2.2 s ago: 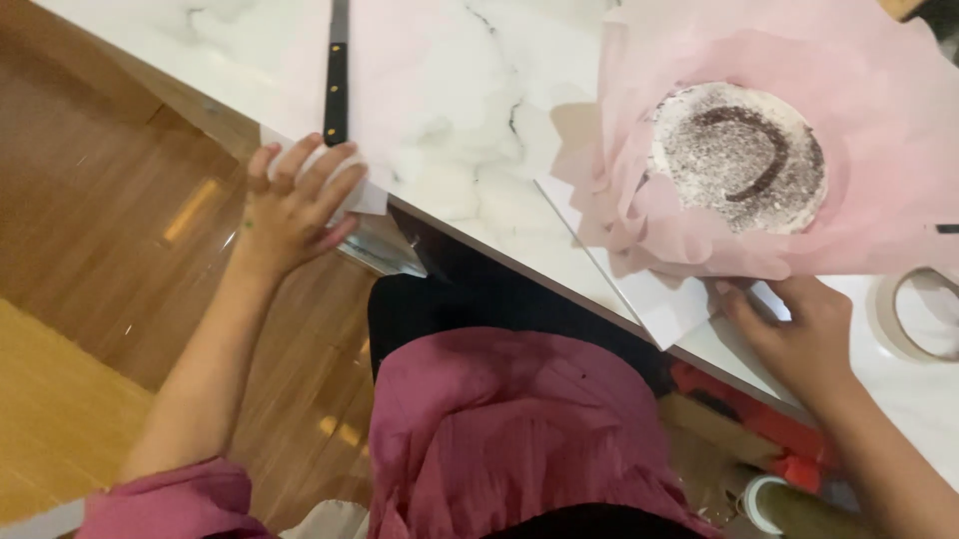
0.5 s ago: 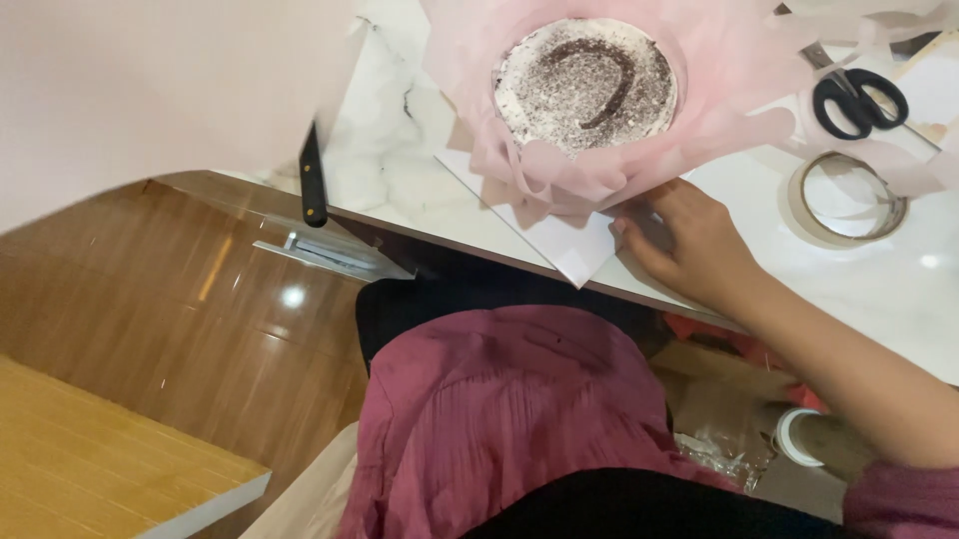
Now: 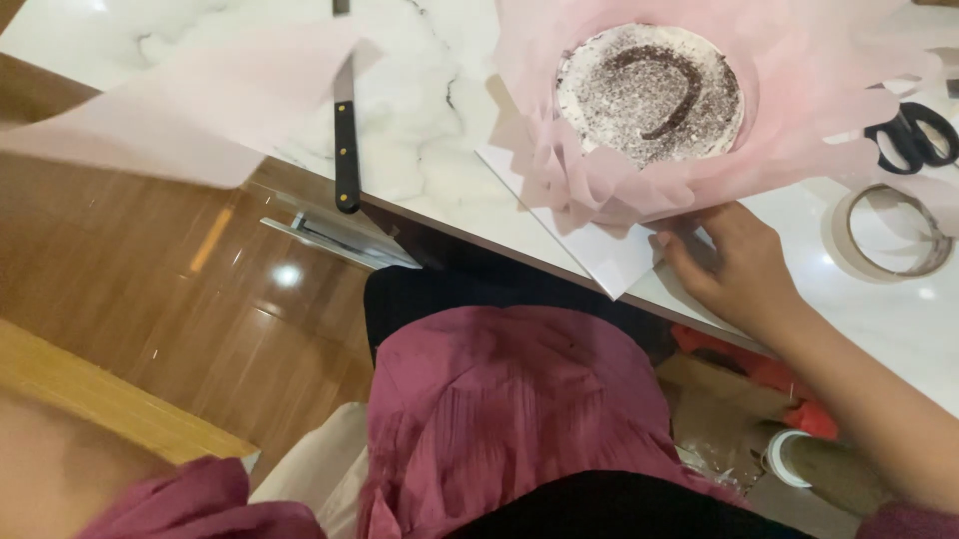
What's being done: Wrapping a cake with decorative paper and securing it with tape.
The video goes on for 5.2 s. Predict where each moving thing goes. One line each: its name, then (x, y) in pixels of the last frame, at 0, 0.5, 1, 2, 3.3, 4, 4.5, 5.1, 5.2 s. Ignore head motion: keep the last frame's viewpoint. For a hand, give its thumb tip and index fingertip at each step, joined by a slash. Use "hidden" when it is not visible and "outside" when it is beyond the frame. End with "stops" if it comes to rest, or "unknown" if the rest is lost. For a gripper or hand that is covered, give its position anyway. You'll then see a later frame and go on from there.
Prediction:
translucent pink paper strip: hidden (337, 300) (512, 217) (475, 203) (485, 203) (598, 251) (672, 253) (660, 198) (654, 199)
right hand: (670, 245)/(674, 220) (669, 250)/(671, 219) (652, 274)/(646, 215) (647, 234)/(648, 215) (633, 248)/(650, 247) (640, 233)/(664, 209) (665, 262)/(661, 216) (647, 260)/(663, 233) (652, 249)/(681, 251)

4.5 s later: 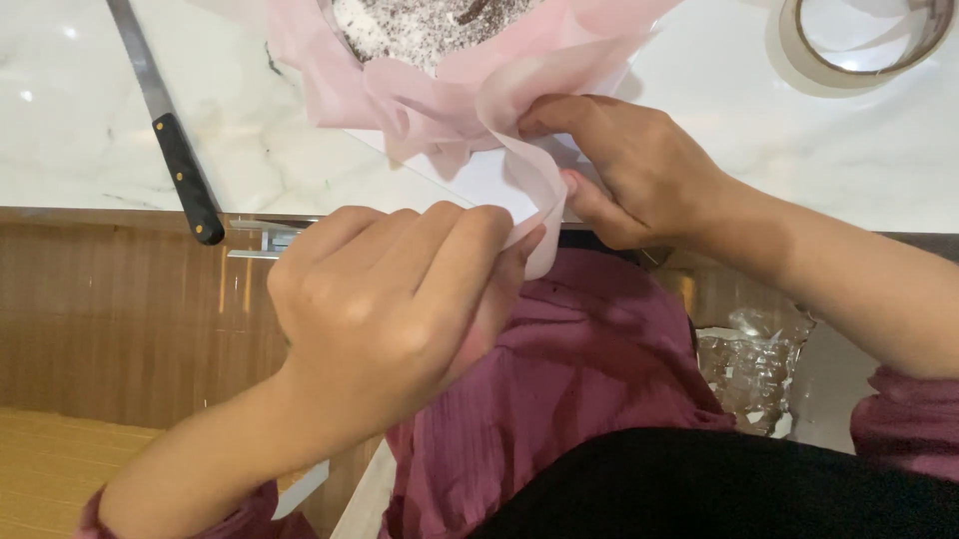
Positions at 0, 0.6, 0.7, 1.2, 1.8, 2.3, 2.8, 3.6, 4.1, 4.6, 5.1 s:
translucent pink paper strip: (536, 172) (503, 104) (494, 109) (538, 114) (447, 190) (500, 148) (519, 169) (530, 127) (542, 113) (553, 124) (551, 137)
left hand: (509, 201)/(487, 231) (526, 132)/(514, 76) (495, 112)/(522, 66) (479, 108)/(590, 78) (353, 246)/(311, 180) (353, 179)/(354, 176) (402, 183)/(384, 192) (488, 189)/(472, 153) (505, 214)/(515, 191) (474, 213)/(545, 144) (483, 189)/(522, 137)
right hand: (557, 177)/(536, 121) (552, 176)/(554, 138) (548, 162)/(583, 152) (539, 167)/(543, 164) (517, 164)/(517, 156) (517, 147)/(498, 124) (531, 155)/(511, 140) (550, 157)/(544, 136) (558, 140)/(538, 126) (554, 214)/(564, 153) (545, 198)/(544, 153)

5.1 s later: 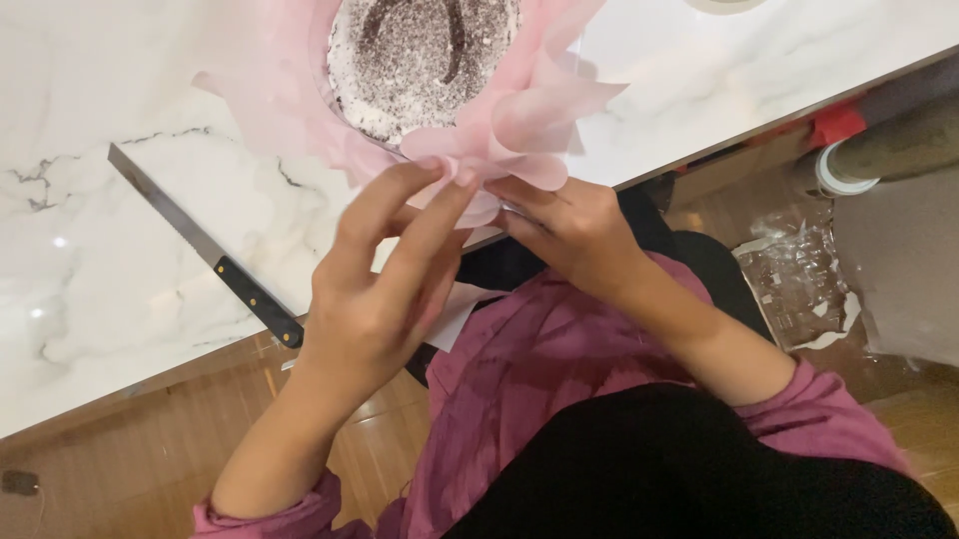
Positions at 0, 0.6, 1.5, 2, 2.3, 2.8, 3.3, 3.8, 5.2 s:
translucent pink paper strip: (494, 168) (486, 152) (453, 189) (523, 226) (523, 227) (548, 208) (532, 176) (482, 213) (513, 173)
round cake in pink paper on a white board: (423, 57) (423, 57) (423, 57) (423, 57) (423, 57) (427, 58) (410, 112) stops
left hand: (454, 227)/(469, 179) (434, 223)/(478, 173) (365, 260)/(359, 241) (553, 410)/(527, 329) (306, 183)/(287, 166) (405, 204)/(367, 201) (655, 239)/(599, 177) (451, 390)/(423, 304) (524, 215)/(570, 173)
right hand: (509, 215)/(495, 180) (533, 193)/(498, 169) (497, 164)/(496, 161) (496, 175)/(504, 185) (483, 193)/(487, 197) (500, 199)/(500, 193) (524, 165)/(514, 151) (537, 170)/(529, 159) (549, 185)/(553, 169)

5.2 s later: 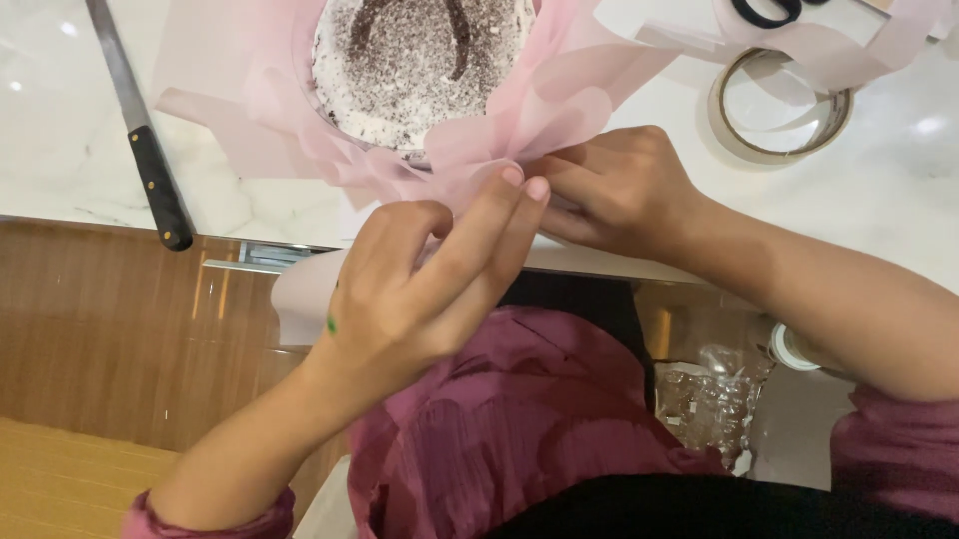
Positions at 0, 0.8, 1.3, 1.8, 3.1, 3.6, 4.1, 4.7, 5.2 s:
translucent pink paper strip: (487, 157) (475, 203) (456, 197) (451, 190) (498, 181) (494, 204) (521, 191) (527, 191) (542, 178)
left hand: (476, 199)/(532, 173) (430, 300)/(457, 311) (336, 268)/(348, 262) (409, 333)/(426, 293) (454, 217)/(482, 213) (491, 254)/(547, 258) (523, 235)/(531, 241) (530, 236)/(553, 252) (536, 220)/(522, 234)
right hand: (526, 187)/(534, 172) (510, 195)/(514, 189) (490, 184)/(475, 170) (487, 180)/(477, 170) (541, 225)/(538, 206) (547, 241)/(543, 221) (553, 262)/(584, 226) (563, 227)/(561, 215) (557, 212)/(555, 194)

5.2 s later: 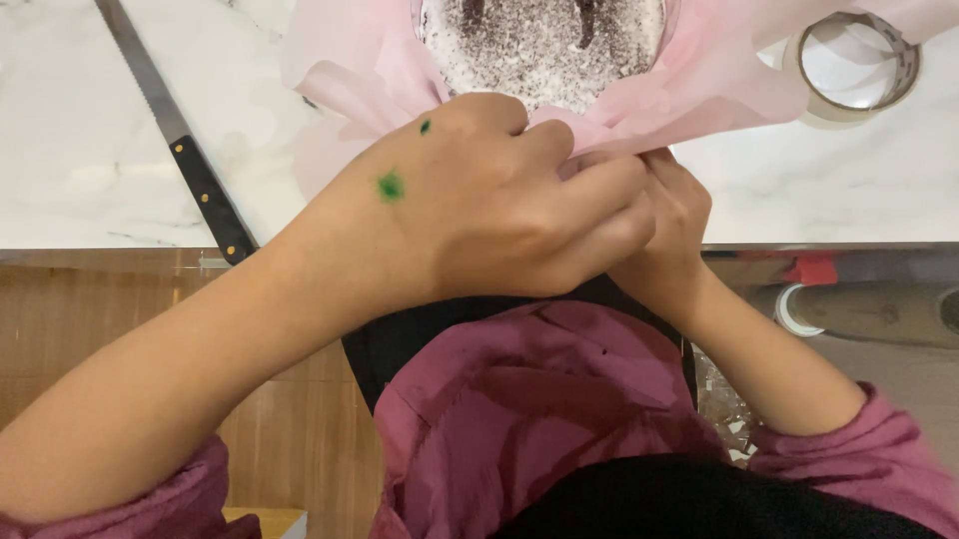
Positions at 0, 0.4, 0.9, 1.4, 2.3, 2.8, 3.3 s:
translucent pink paper strip: (584, 142) (594, 127) (511, 187) (501, 150) (560, 181) (542, 160) (557, 131)
left hand: (604, 169)/(594, 183) (607, 149)/(600, 174) (432, 243)/(408, 251) (472, 238)/(424, 255) (540, 211)/(525, 199) (501, 154)/(507, 160) (501, 135)/(531, 141)
right hand: (582, 187)/(582, 167) (580, 195)/(581, 164) (551, 251)/(546, 180) (526, 160)/(502, 151) (545, 172)/(568, 152) (565, 182)/(557, 146) (550, 187)/(585, 146)

